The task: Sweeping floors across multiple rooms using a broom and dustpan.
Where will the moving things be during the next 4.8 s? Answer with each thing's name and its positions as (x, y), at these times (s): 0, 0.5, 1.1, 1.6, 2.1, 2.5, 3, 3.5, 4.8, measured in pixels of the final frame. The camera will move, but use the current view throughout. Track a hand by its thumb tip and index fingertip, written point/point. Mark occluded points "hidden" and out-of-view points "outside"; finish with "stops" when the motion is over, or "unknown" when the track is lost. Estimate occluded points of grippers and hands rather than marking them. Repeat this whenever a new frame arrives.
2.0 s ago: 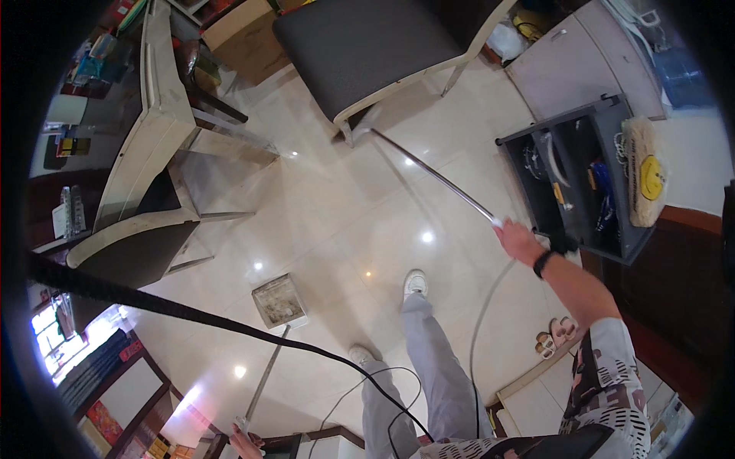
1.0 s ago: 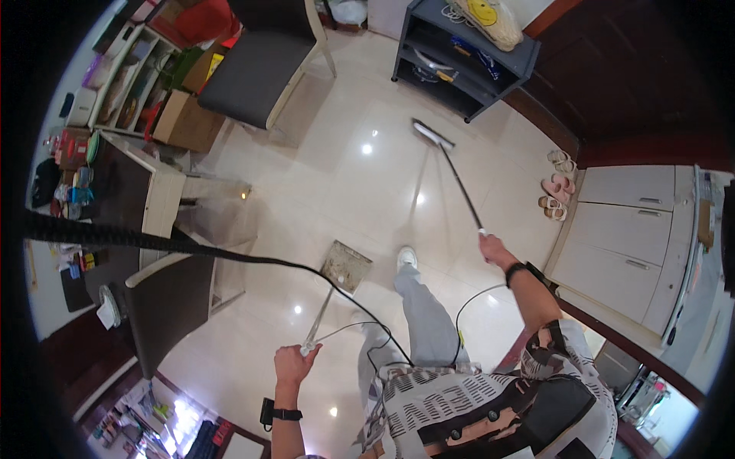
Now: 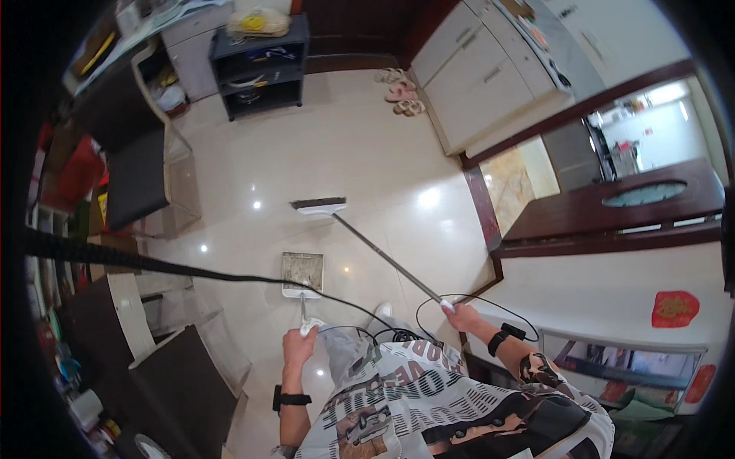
long-handled broom: (385, 257) (404, 249) (366, 362) (308, 289) (343, 364) (455, 288) (532, 219) (566, 168) (558, 129)
white long-handled dustpan: (303, 277) (333, 309) (312, 362) (263, 353) (295, 345) (399, 280) (528, 191) (567, 171) (564, 127)
left hand: (315, 328)/(311, 340) (315, 386)/(307, 390) (305, 411)/(298, 413) (268, 402)/(264, 406) (281, 391)/(273, 394) (359, 312)/(342, 314) (512, 206)/(500, 203) (561, 165)/(554, 163) (567, 123)/(565, 122)
right hand: (445, 307)/(456, 316) (414, 296)/(418, 301) (400, 390)/(412, 394) (329, 338)/(331, 337) (381, 398)/(391, 397) (453, 341)/(451, 355) (524, 249)/(521, 260) (561, 182)/(557, 188) (564, 142)/(563, 147)

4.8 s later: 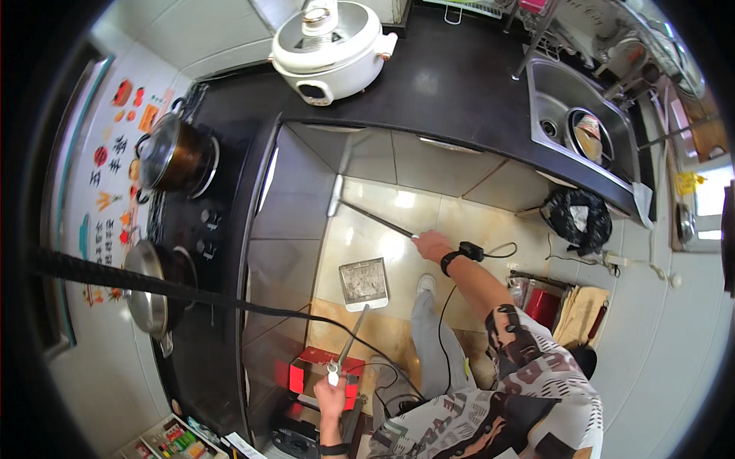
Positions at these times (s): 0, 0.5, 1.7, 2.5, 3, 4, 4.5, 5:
long-handled broom: (374, 218) (447, 226) (529, 253) (427, 319) (486, 264) (460, 326) (465, 299) (526, 258)
white long-handled dustpan: (364, 286) (400, 239) (420, 238) (474, 211) (425, 212) (447, 266) (455, 236) (461, 248)
left hand: (345, 372)/(341, 380) (356, 328)/(346, 337) (337, 255)/(324, 251) (375, 184)/(365, 176) (353, 191)/(343, 183) (369, 238)/(361, 232) (370, 230)/(361, 223) (374, 256)/(363, 252)
right hand: (417, 239)/(426, 241) (483, 271)/(489, 284) (505, 275)/(493, 283) (377, 342)/(373, 346) (450, 310)/(437, 316) (423, 364)/(412, 372) (432, 357)/(414, 368) (495, 272)/(483, 278)

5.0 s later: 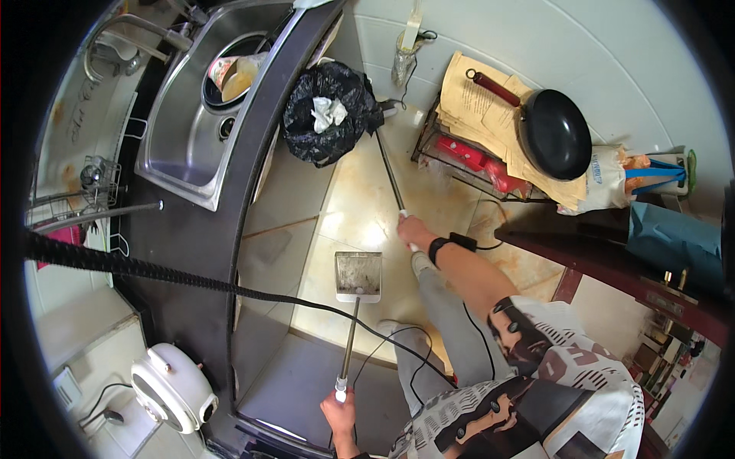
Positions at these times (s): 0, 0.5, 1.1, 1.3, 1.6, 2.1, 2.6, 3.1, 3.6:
long-handled broom: (389, 171) (437, 272) (384, 313) (353, 310) (403, 280) (502, 317) (450, 270) (459, 351) (494, 336)
white long-handled dustpan: (358, 278) (372, 321) (400, 383) (403, 366) (410, 350) (433, 326) (412, 305) (428, 325) (450, 336)
left hand: (349, 390)/(344, 397) (388, 423)/(385, 429) (413, 457)/outside (427, 454)/(427, 458) (425, 449)/(425, 454) (379, 439)/(371, 446) (323, 397)/(314, 391) (343, 356)/(334, 350) (379, 358)/(369, 350)
right hand: (399, 220)/(404, 234) (488, 318)/(494, 320) (443, 326)/(452, 322) (396, 310)/(405, 305) (464, 299)/(472, 294) (543, 360)/(548, 363) (456, 331)/(457, 339) (445, 419)/(441, 426) (451, 365)/(445, 370)

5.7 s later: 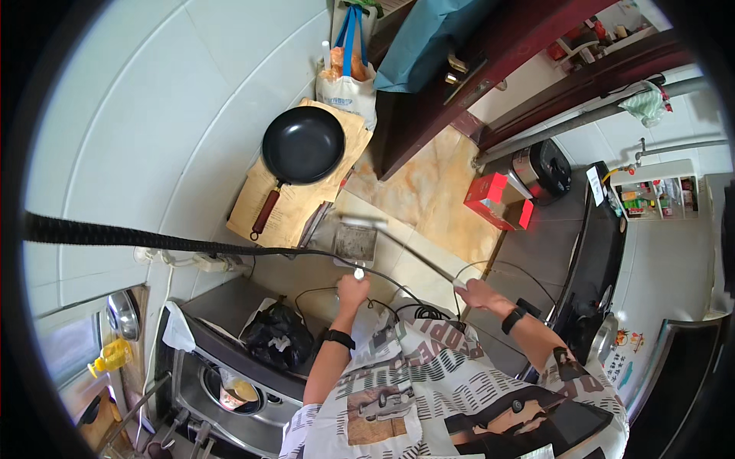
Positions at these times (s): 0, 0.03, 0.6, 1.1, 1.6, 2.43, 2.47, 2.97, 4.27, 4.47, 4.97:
long-handled broom: (413, 251) (412, 245) (397, 220) (431, 292) (477, 266) (460, 181) (458, 187) (456, 293) (421, 329) (397, 303) (437, 328)
white long-handled dustpan: (355, 244) (355, 245) (364, 277) (379, 318) (413, 325) (439, 193) (439, 191) (457, 223) (516, 283) (521, 285) (507, 281)
left hand: (366, 276)/(361, 284) (367, 277)/(362, 286) (399, 338)/(402, 349) (396, 351)/(397, 356) (423, 359)/(417, 365) (424, 269)/(410, 277) (423, 264)/(409, 271) (414, 240)/(396, 236) (521, 240)/(520, 225) (532, 235)/(532, 221) (540, 222)/(543, 214)
right hand: (454, 288)/(469, 299) (452, 283)/(466, 293) (430, 262)/(434, 263) (476, 294)/(483, 288) (510, 284)/(518, 294) (460, 220)/(462, 225) (462, 232)/(465, 236) (447, 347)/(445, 357) (390, 327)/(371, 327) (370, 274)/(352, 274) (428, 296)/(424, 280)

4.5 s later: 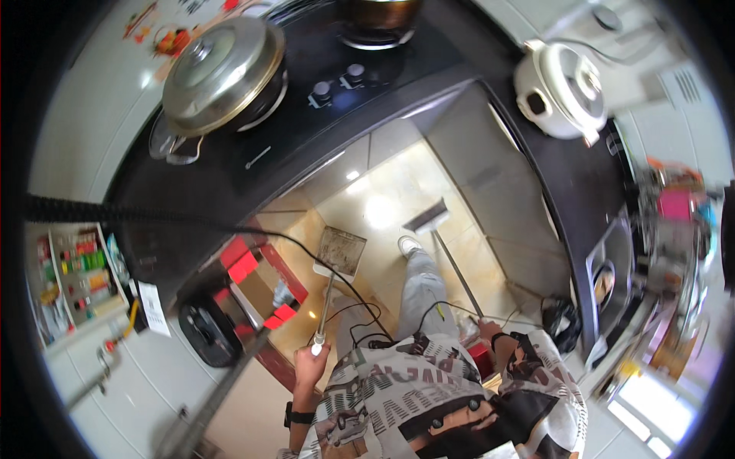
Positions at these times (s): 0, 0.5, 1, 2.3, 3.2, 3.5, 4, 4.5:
long-handled broom: (455, 267) (444, 233) (388, 340) (341, 384) (336, 396) (339, 401) (444, 345) (504, 320)
white long-handled dustpan: (339, 254) (363, 275) (349, 320) (330, 349) (321, 377) (311, 381) (351, 345) (427, 270)
left hand: (328, 342)/(320, 354) (311, 354)/(299, 359) (306, 359)/(295, 356) (317, 369)/(307, 363) (299, 393)/(291, 394) (286, 388)/(280, 389) (293, 362)/(290, 366) (348, 303)/(339, 309)
right hand: (475, 324)/(484, 327) (440, 279)/(435, 296) (385, 387)/(385, 393) (331, 430)/(340, 425) (327, 427)/(331, 426) (334, 429)/(334, 433) (419, 354)/(412, 354) (474, 306)/(474, 307)

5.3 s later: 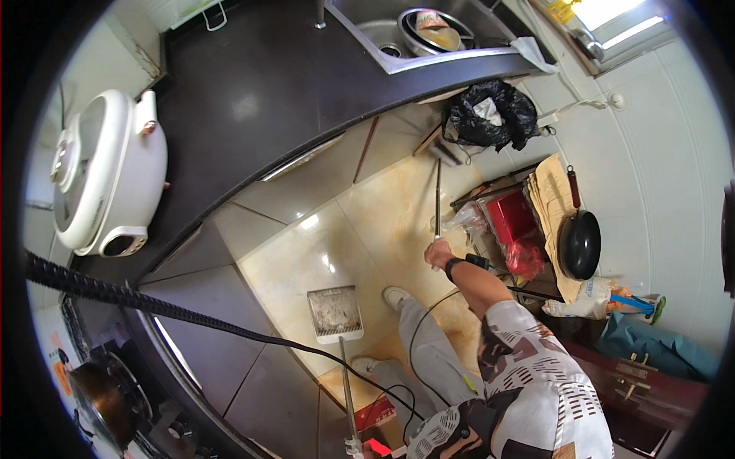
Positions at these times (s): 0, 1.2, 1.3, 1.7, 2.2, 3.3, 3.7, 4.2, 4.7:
long-handled broom: (438, 196) (381, 255) (384, 276) (455, 353) (328, 294) (442, 377) (407, 414) (449, 398) (527, 409)
white long-handled dustpan: (335, 314) (367, 366) (367, 375) (372, 401) (365, 409) (463, 442) (474, 447) (495, 442) (507, 442)
left hand: (364, 446)/(370, 455) (395, 441)/(402, 447) (400, 440)/(404, 445) (399, 431)/(401, 433) (446, 445)/(451, 446) (531, 439)/(534, 436) (535, 449)/(539, 446) (528, 453)/(530, 451) (516, 454)/(520, 452)
right hand: (428, 257)/(429, 257) (425, 303)/(429, 295) (440, 318)/(440, 310) (516, 348)/(523, 336) (385, 310)/(392, 296) (494, 338)/(488, 330) (448, 389)/(452, 376) (493, 379)/(495, 367) (559, 397)/(562, 389)

